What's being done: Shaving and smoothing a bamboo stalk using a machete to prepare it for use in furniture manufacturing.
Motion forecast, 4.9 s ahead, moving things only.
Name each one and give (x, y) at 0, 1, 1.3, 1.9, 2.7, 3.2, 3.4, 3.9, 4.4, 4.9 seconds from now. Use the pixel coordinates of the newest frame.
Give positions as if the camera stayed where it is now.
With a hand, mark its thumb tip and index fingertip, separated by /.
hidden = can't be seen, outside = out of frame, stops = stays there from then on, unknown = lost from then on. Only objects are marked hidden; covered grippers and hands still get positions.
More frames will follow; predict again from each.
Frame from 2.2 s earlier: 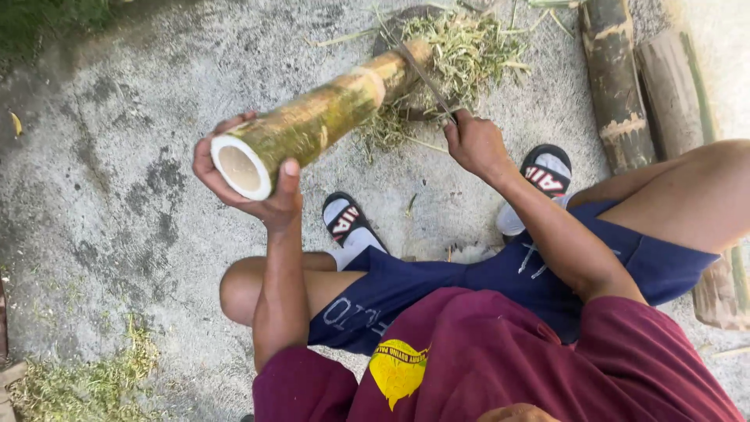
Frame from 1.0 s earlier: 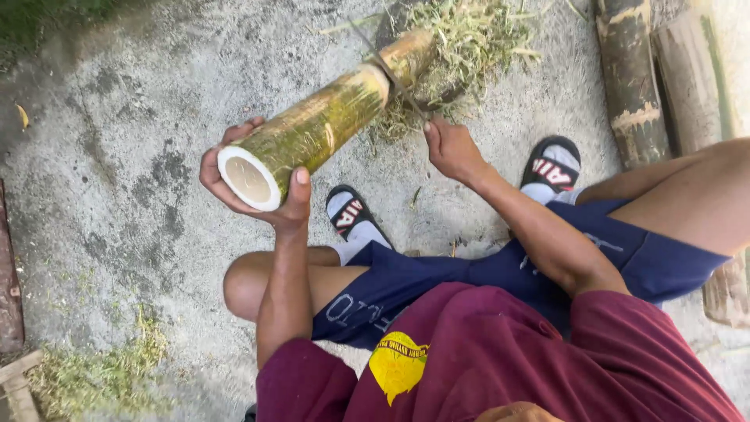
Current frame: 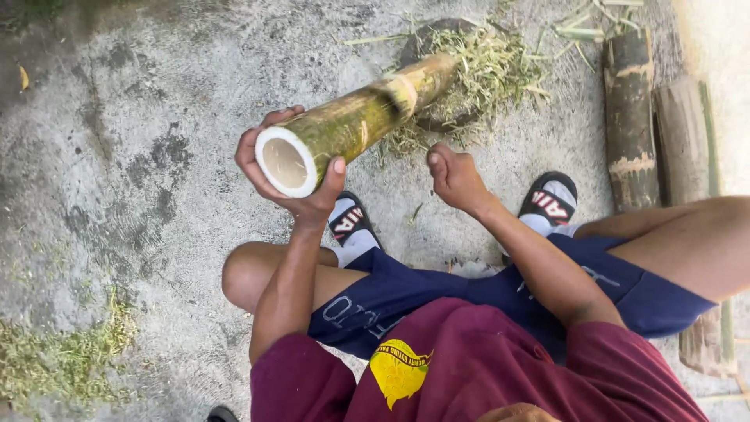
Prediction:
machete with wooden handle: (412, 129) (403, 126) (425, 122) (422, 134) (412, 118) (409, 123) (442, 109) (424, 123) (428, 114) (429, 126)
left hand: (335, 162)/(255, 130) (333, 155)/(256, 128) (335, 159)/(259, 131) (330, 158)/(258, 134) (316, 156)/(244, 133) (312, 160)/(241, 134) (310, 157)/(241, 130) (301, 160)/(235, 128) (301, 163)/(233, 130) (296, 163)/(231, 129)
right hand: (430, 154)/(435, 164) (434, 154)/(436, 160) (432, 154)/(435, 159) (438, 146)/(441, 158) (432, 150)/(436, 154) (438, 148)/(442, 159) (450, 128)/(446, 138) (433, 139)/(429, 144) (429, 146)/(426, 157) (430, 141)/(426, 150)

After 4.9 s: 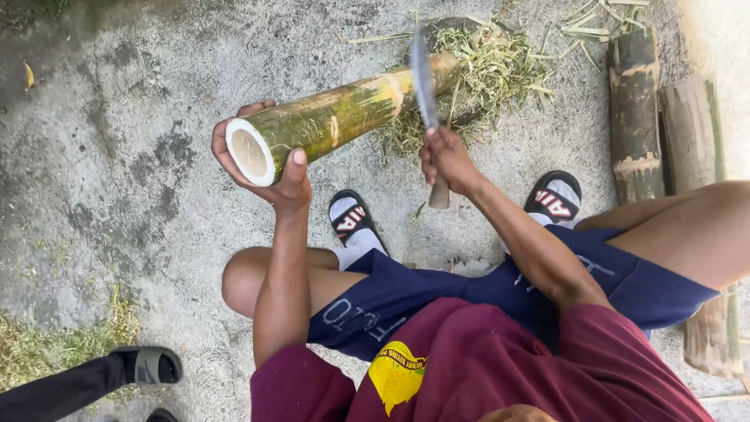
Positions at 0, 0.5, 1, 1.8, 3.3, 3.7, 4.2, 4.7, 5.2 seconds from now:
green bamboo stalk section: (333, 117) (328, 119) (327, 108) (323, 111) (324, 111) (328, 113) (334, 115) (356, 130) (356, 132)
machete with wooden handle: (429, 115) (419, 119) (427, 97) (420, 110) (428, 105) (424, 108) (406, 125) (428, 120) (439, 121)
left hand: (293, 152)/(226, 117) (289, 151)/(221, 120) (291, 152)/(220, 119) (283, 148)/(212, 118) (290, 141)/(218, 119) (299, 143)/(221, 124) (322, 164)/(229, 144) (349, 194)/(255, 162) (348, 190)/(255, 161)
right hand: (430, 130)/(425, 140) (429, 134)/(424, 143) (429, 135)/(429, 148) (426, 134)/(428, 146) (430, 139)/(425, 148) (427, 137)/(425, 147) (426, 153)/(426, 137) (435, 140)/(442, 136) (448, 144)/(452, 141)

